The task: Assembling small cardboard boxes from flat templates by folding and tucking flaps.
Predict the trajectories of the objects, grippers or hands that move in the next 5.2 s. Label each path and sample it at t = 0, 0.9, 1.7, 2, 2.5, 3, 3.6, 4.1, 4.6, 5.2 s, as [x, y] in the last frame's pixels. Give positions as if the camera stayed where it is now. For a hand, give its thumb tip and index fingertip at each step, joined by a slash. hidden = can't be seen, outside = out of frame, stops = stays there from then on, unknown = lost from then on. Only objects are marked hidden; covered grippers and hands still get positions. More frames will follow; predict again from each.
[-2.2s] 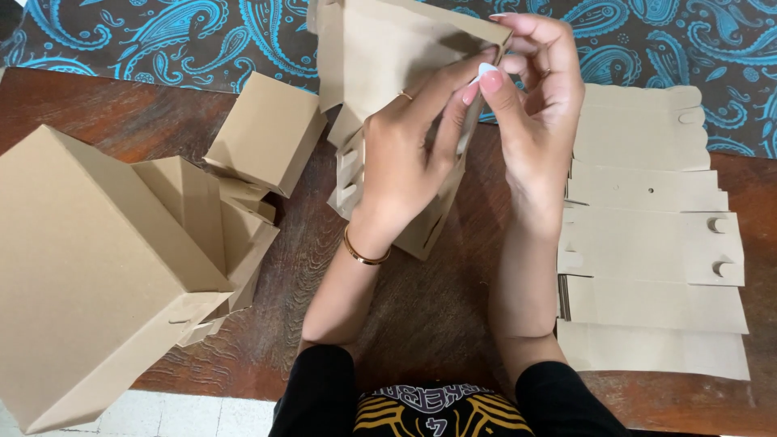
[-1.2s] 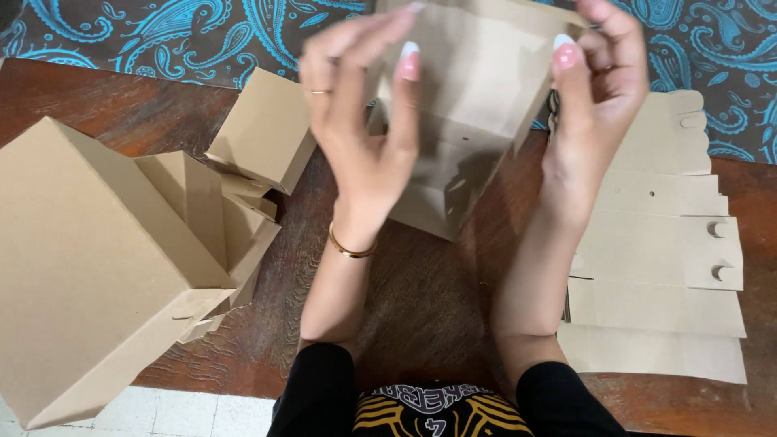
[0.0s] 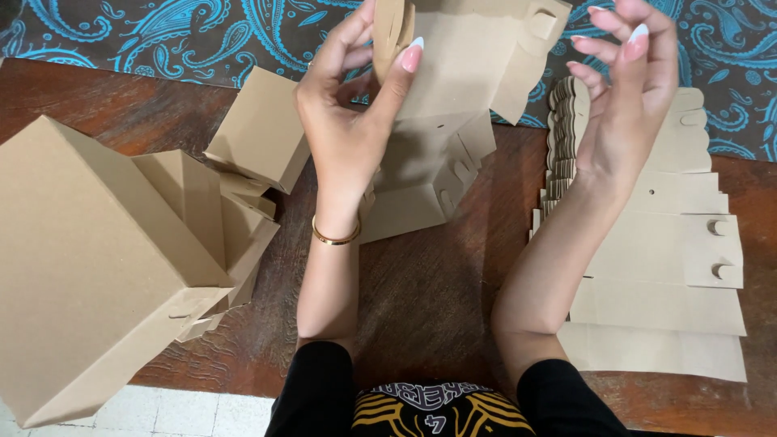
partly folded cardboard box template: [447, 109] [490, 81] [507, 106] [504, 106] [486, 97] [481, 95] [475, 104] [472, 128] [467, 129] [455, 95]
left hand: [413, 52]/[381, 4] [499, 87]/[470, 35] [516, 114]/[508, 63] [511, 115]/[507, 62] [496, 105]/[484, 55] [472, 78]/[487, 72] [467, 76]/[467, 62] [461, 76]/[468, 62] [484, 85]/[471, 63] [489, 90]/[457, 63]
right hand: [633, 36]/[621, 11] [523, 59]/[535, 61] [606, 45]/[584, 71] [604, 45]/[585, 66] [583, 43]/[570, 54] [547, 50]/[552, 49] [491, 70]/[499, 46] [489, 72]/[497, 45] [499, 71]/[500, 46] [503, 77]/[508, 50]

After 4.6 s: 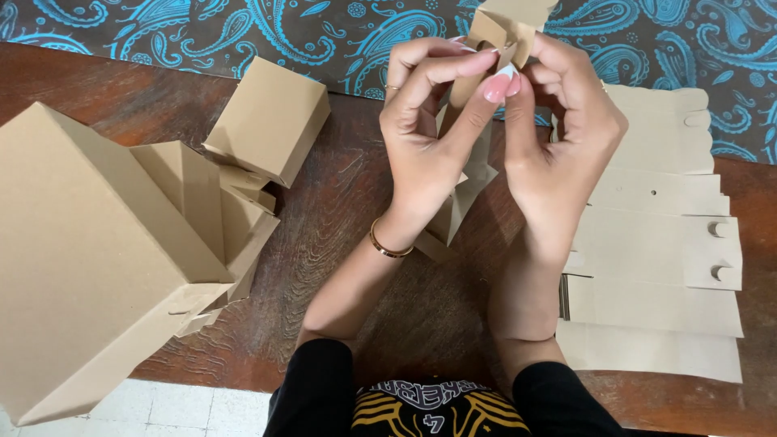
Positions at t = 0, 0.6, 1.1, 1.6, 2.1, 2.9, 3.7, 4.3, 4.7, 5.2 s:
partly folded cardboard box template: [478, 127] [467, 92] [477, 130] [474, 131] [462, 107] [433, 90] [444, 90] [468, 92] [461, 103] [456, 110]
left hand: [497, 83]/[485, 59] [503, 88]/[471, 59] [487, 76]/[448, 9] [497, 77]/[456, 8] [456, 58]/[397, 5] [278, 18]/outside [284, 15]/outside [363, 27]/[367, 14] [446, 74]/[402, 1] [422, 71]/[426, 61]
right hand: [514, 69]/[516, 42] [517, 75]/[524, 46] [512, 79]/[517, 37] [504, 93]/[514, 50] [506, 95]/[511, 49] [502, 171]/[526, 51] [507, 155]/[539, 100] [500, 127]/[565, 78] [471, 147]/[536, 77] [492, 148]/[508, 70]

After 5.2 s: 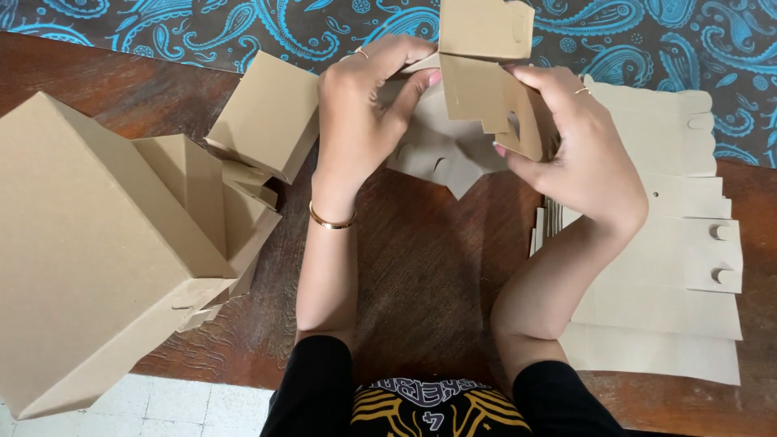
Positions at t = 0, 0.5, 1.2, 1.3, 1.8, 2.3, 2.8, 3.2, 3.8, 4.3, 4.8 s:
partly folded cardboard box template: [461, 109] [458, 123] [449, 123] [453, 119] [456, 127] [451, 101] [452, 107] [422, 82] [406, 71] [406, 72] [384, 64]
left hand: [428, 69]/[433, 58] [417, 77]/[410, 83] [438, 52]/[448, 23] [446, 48]/[454, 11] [455, 80]/[469, 21] [454, 108]/[463, 24] [455, 111]/[469, 24] [482, 133]/[490, 30] [464, 103]/[476, 21] [466, 110]/[472, 26] [459, 89]/[488, 21]
right hand: [497, 148]/[514, 69] [551, 115]/[528, 100] [502, 89]/[513, 83] [508, 82]/[520, 84] [501, 86]/[513, 92] [493, 76]/[505, 95] [503, 75]/[518, 100] [511, 62]/[529, 105] [494, 66]/[515, 106] [511, 62]/[521, 105] [500, 74]/[484, 32]

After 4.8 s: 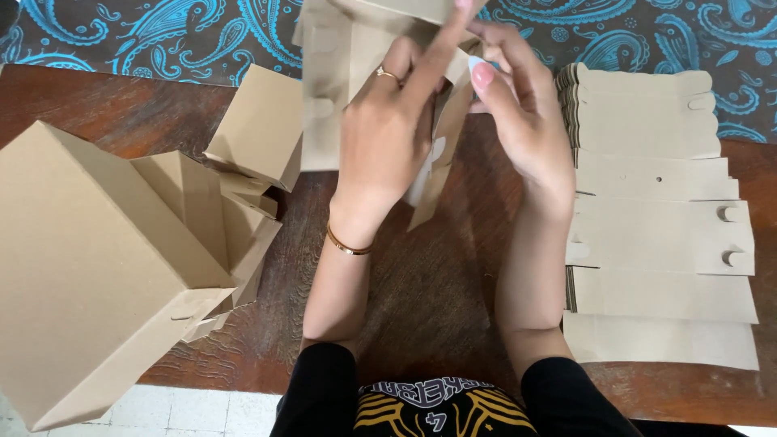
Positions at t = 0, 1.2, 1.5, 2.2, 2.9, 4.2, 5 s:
partly folded cardboard box template: [364, 67] [333, 87] [339, 88] [350, 89] [357, 89] [486, 114] [458, 108]
left hand: [443, 86]/[462, 17] [433, 73]/[439, 61] [429, 91]/[445, 57] [430, 103]/[470, 43] [438, 118]/[473, 66] [429, 123]/[411, 33] [421, 82]/[383, 16]
right hand: [476, 68]/[460, 28] [489, 34]/[458, 27] [499, 32]/[456, 28] [535, 28]/[472, 24] [518, 31]/[475, 23] [615, 42]/[574, 42] [582, 33]/[569, 51]

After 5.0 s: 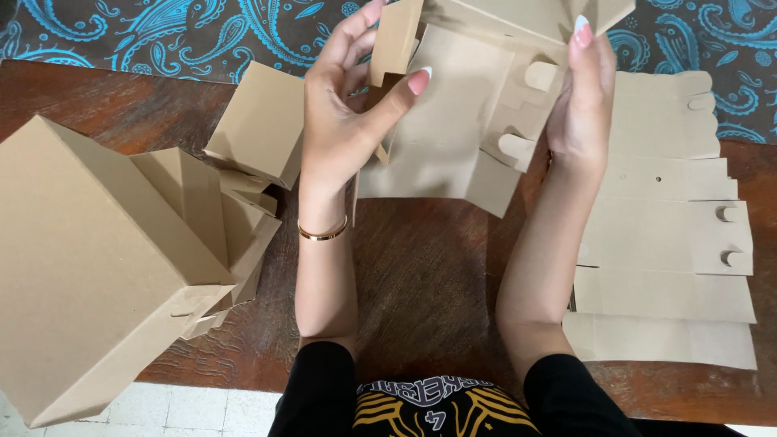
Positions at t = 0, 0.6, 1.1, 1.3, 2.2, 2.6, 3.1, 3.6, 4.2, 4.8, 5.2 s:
partly folded cardboard box template: [461, 103] [423, 79] [443, 76] [446, 82] [467, 89] [464, 107] [439, 83] [437, 79] [447, 87] [445, 95] [438, 94]
left hand: [425, 76]/[387, 9] [426, 68]/[373, 4] [462, 112]/[424, 33] [450, 129]/[442, 74] [452, 130]/[458, 124] [443, 70]/[458, 80] [451, 69]/[437, 76] [445, 70]/[434, 71] [456, 58]/[444, 56] [441, 52]/[445, 63] [434, 48]/[433, 62]
right hand: [586, 29]/[573, 48] [511, 36]/[468, 46] [514, 36]/[493, 27] [523, 38]/[501, 27] [524, 41]/[513, 67] [514, 35]/[513, 42] [452, 69]/[453, 45] [449, 64]/[459, 51] [465, 69]/[470, 41] [462, 81]/[471, 48] [458, 83]/[470, 41]

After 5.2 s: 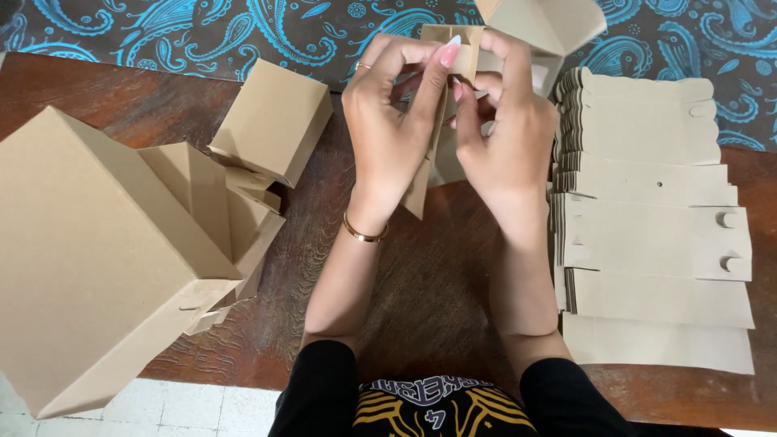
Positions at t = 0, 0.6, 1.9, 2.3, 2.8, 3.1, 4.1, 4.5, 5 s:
partly folded cardboard box template: [449, 97] [454, 97] [467, 110] [503, 76] [533, 33] [551, 28] [448, 29] [436, 42] [458, 112]
left hand: [449, 52]/[446, 66] [465, 57]/[455, 63] [453, 54]/[472, 33] [521, 96]/[497, 16] [503, 83]/outside [462, 57]/[400, 57] [425, 43]/[435, 41] [430, 57]/[376, 118] [424, 62]/[438, 63]
right hand: [468, 87]/[482, 46] [474, 97]/[482, 51] [474, 84]/[478, 67] [538, 41]/[538, 27] [610, 31]/[632, 13] [606, 36]/[594, 26] [469, 89]/[466, 70] [442, 110]/[479, 37] [447, 103]/[516, 17]

